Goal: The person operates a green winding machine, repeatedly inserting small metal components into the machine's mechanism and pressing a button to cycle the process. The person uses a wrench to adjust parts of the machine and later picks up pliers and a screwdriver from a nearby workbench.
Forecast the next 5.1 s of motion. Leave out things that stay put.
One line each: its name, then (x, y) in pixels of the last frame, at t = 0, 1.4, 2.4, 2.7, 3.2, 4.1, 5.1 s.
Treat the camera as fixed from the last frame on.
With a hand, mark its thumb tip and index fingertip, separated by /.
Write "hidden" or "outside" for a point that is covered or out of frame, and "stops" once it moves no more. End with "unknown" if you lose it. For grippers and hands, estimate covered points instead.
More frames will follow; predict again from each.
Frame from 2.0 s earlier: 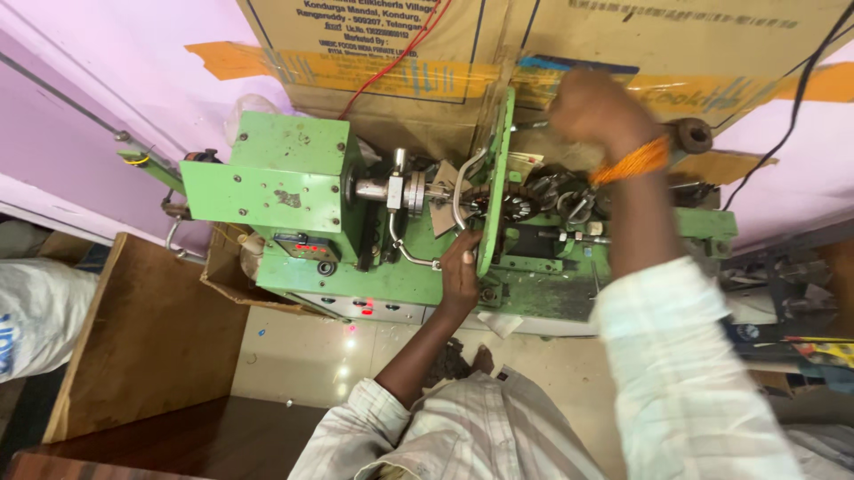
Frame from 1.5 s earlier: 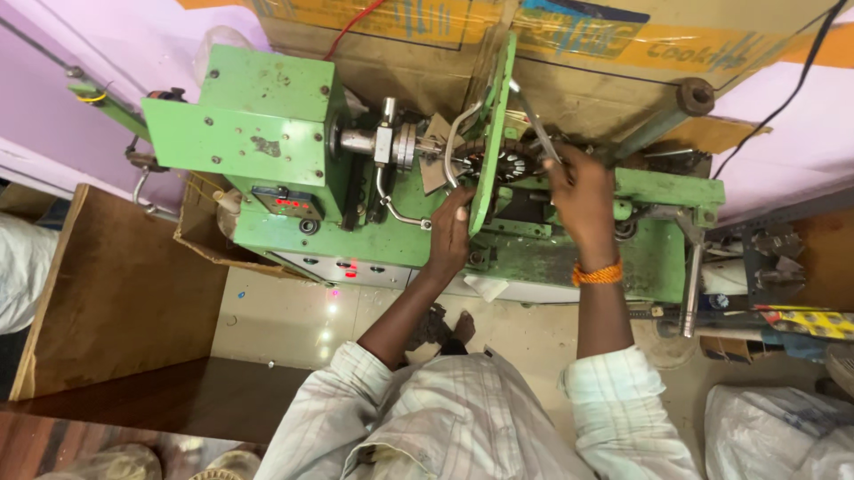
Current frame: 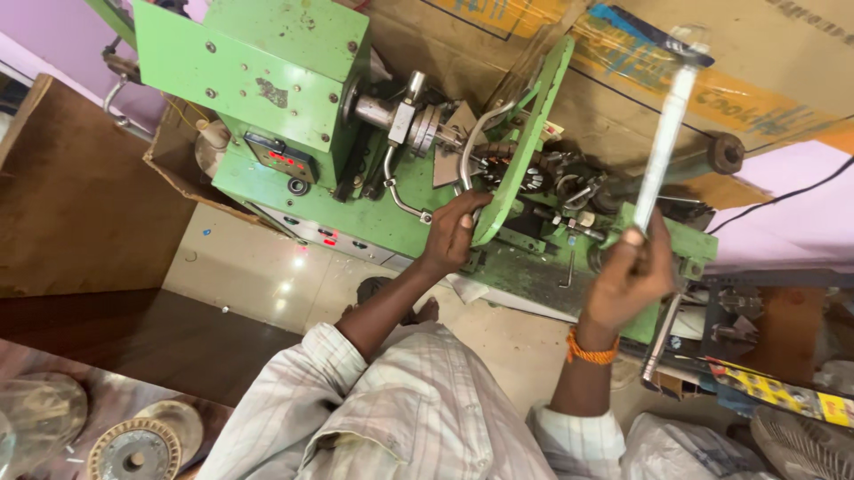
silver ring wrench: (664, 140) (559, 271) (530, 146) (538, 132) (549, 139) (618, 59) (593, 373)
left hand: (467, 214)/(487, 200) (395, 211)/(414, 192) (434, 200)/(448, 187) (446, 202)/(453, 188) (474, 214)/(473, 192) (470, 236)/(483, 194) (378, 220)/(402, 200)
right hand: (627, 229)/(642, 202) (535, 309)/(552, 285) (517, 191)/(533, 160) (519, 181)/(533, 165) (533, 175)/(535, 165) (686, 5)/(692, 4) (582, 353)/(578, 345)

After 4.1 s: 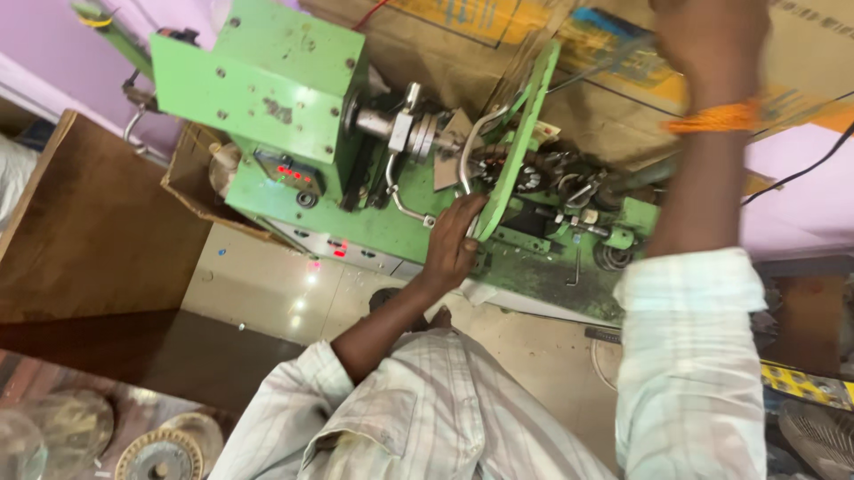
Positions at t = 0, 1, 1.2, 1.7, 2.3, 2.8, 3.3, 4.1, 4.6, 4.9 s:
silver ring wrench: (607, 60) (605, 368) (599, 367) (446, 262) (413, 248) (426, 258) (468, 309) (471, 319) (531, 327) (524, 373)
left hand: (473, 236)/(484, 196) (384, 227)/(406, 206) (390, 226)/(411, 210) (381, 211)/(409, 193) (398, 211)/(423, 196) (380, 203)/(423, 192) (382, 236)/(415, 220) (459, 231)/(472, 217) (473, 240)/(481, 214) (491, 255)/(486, 222)
right hand: (668, 4)/(673, 3) (593, 349)/(588, 341) (598, 342)/(574, 346) (456, 271)/(440, 274) (424, 249)/(410, 261) (438, 256)/(416, 270) (483, 285)/(466, 288) (482, 280)/(463, 283) (555, 290)/(521, 275) (536, 331)/(522, 319)

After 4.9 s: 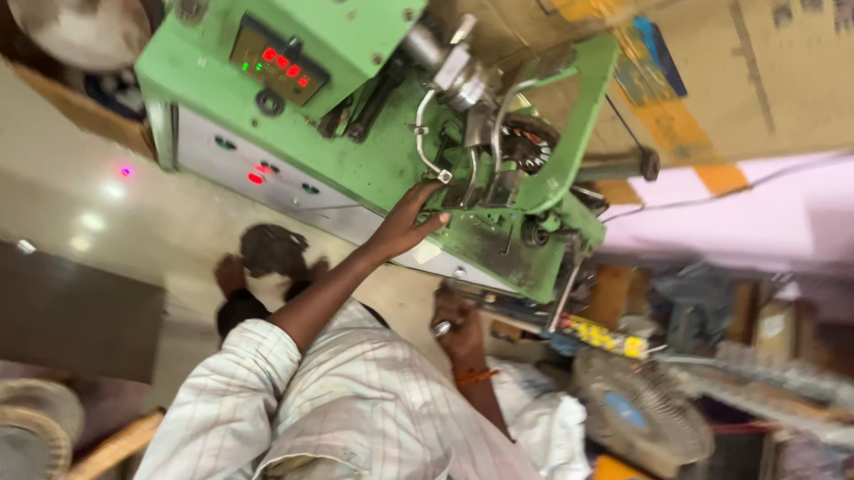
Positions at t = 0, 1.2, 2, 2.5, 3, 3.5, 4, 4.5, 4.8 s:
silver ring wrench: (443, 327) (439, 337) (425, 249) (417, 249) (404, 244) (453, 310) (434, 264) (437, 274) (492, 276)
left hand: (447, 214)/(441, 179) (485, 206)/(479, 165) (370, 135)/(369, 108) (442, 151)/(432, 171) (403, 151)/(410, 145) (414, 148)/(406, 146) (399, 121)/(408, 137) (395, 149)/(399, 147) (410, 191)/(405, 145)
right hand: (459, 289)/(449, 277) (432, 345)/(437, 318) (407, 289)/(427, 254) (384, 297)/(424, 258) (403, 237)/(414, 222) (448, 312)/(453, 299) (427, 268)/(424, 256) (432, 258)/(429, 248) (509, 273)/(492, 251)

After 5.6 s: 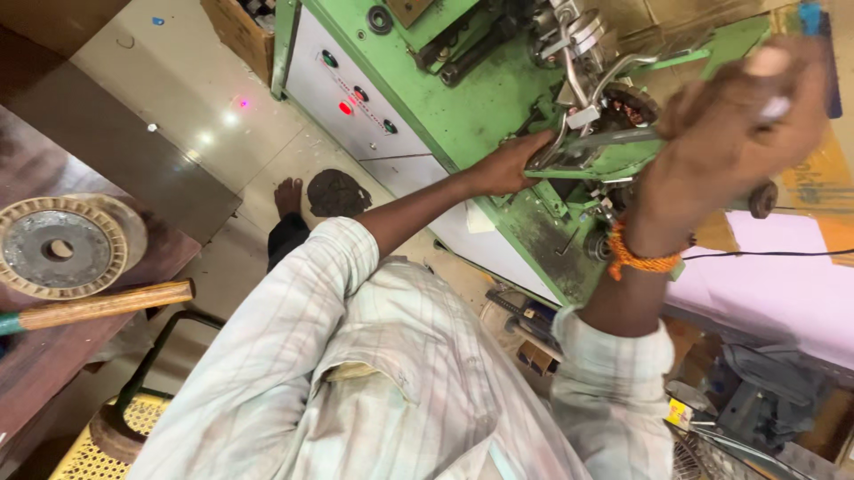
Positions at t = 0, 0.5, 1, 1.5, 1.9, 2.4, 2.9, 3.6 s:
silver ring wrench: (640, 135) (601, 135) (580, 298) (407, 287) (455, 250) (451, 188) (421, 223) (518, 238)
left hand: (555, 181)/(567, 128) (549, 188)/(564, 129) (528, 189)/(540, 136) (498, 179)/(508, 107) (500, 153)/(517, 110) (495, 180)/(517, 126) (476, 168)/(512, 144) (491, 183)/(511, 168)
right hand: (745, 51)/(753, 32) (700, 39)/(693, 37) (720, 305)/(692, 319) (466, 275)/(461, 261) (511, 241)/(496, 226) (500, 170)/(486, 171) (498, 183)/(488, 169) (558, 292)/(561, 288)

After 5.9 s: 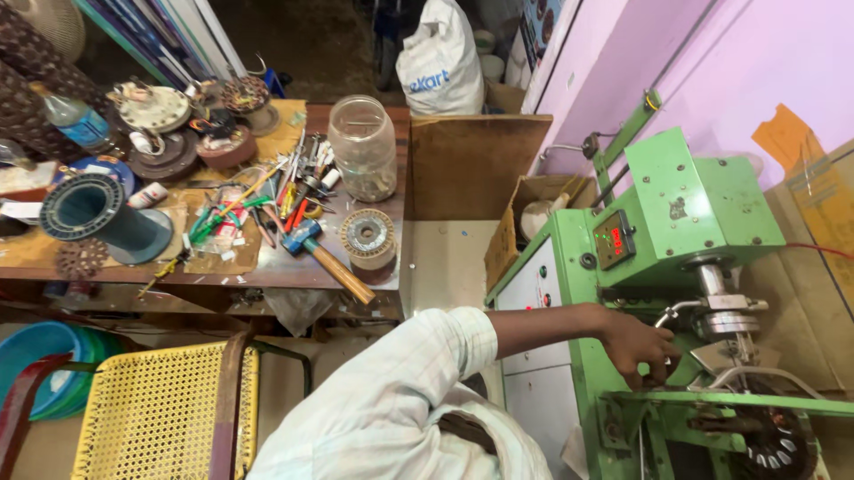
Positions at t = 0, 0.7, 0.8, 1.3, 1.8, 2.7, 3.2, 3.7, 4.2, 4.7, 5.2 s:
yellow and white woven chair: (160, 416) (160, 416) (160, 416) (160, 416) (160, 416) (160, 416) (160, 416) (160, 416) (160, 416) (160, 416) (204, 456)
winding spindle with curved metal flyer arm: (721, 304) (732, 324) (733, 325) (734, 332) (715, 322) (715, 322) (715, 322) (715, 322) hidden hidden hidden
left hand: (634, 395)/(635, 384) (622, 410)/(623, 408) (626, 414)/(628, 412) (631, 433)/(637, 432) (575, 397)/(599, 385) (544, 280)/(539, 271) (465, 327)/(469, 343) (472, 340)/(477, 363) (359, 316)/(376, 336) (211, 355)/(213, 362) (235, 422)/(241, 436)
right hand: (735, 443)/(746, 456) outside outside (781, 455)/(800, 454) (794, 476)/(815, 478) (760, 433)/(776, 427) (741, 418)/(763, 427) (754, 416)/(763, 407) (664, 368)/(670, 360) unknown

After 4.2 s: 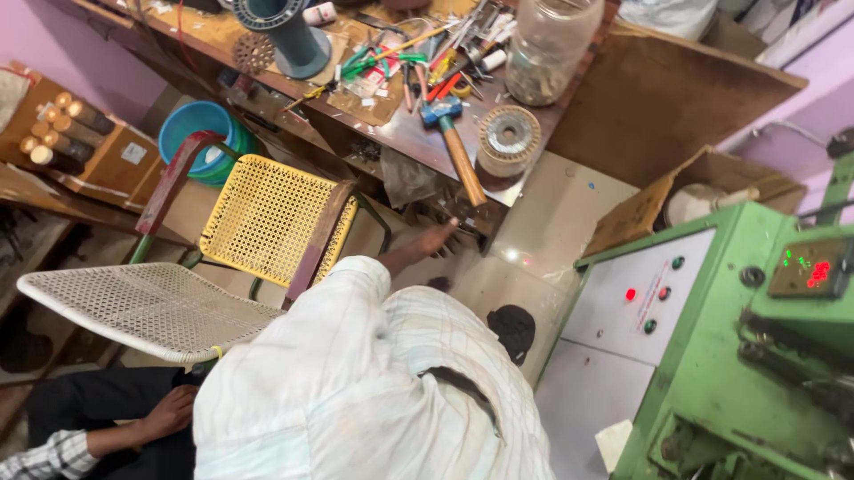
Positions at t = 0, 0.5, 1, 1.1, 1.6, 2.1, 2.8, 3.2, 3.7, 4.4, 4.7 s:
yellow and white woven chair: (254, 237) (254, 237) (273, 255) (275, 255) (296, 273) (311, 295) (337, 341) (343, 385) (331, 409) (295, 361) (295, 361)
left hand: (465, 212)/(469, 239) (325, 186)/(325, 192) (325, 250)/(325, 264) (327, 249)/(323, 268) (353, 286)/(345, 299) (352, 321)/(343, 333) (381, 400)/(361, 407) (407, 449)/(388, 468) (402, 473)/outside (361, 247)/(356, 253) (371, 83)/(357, 71)

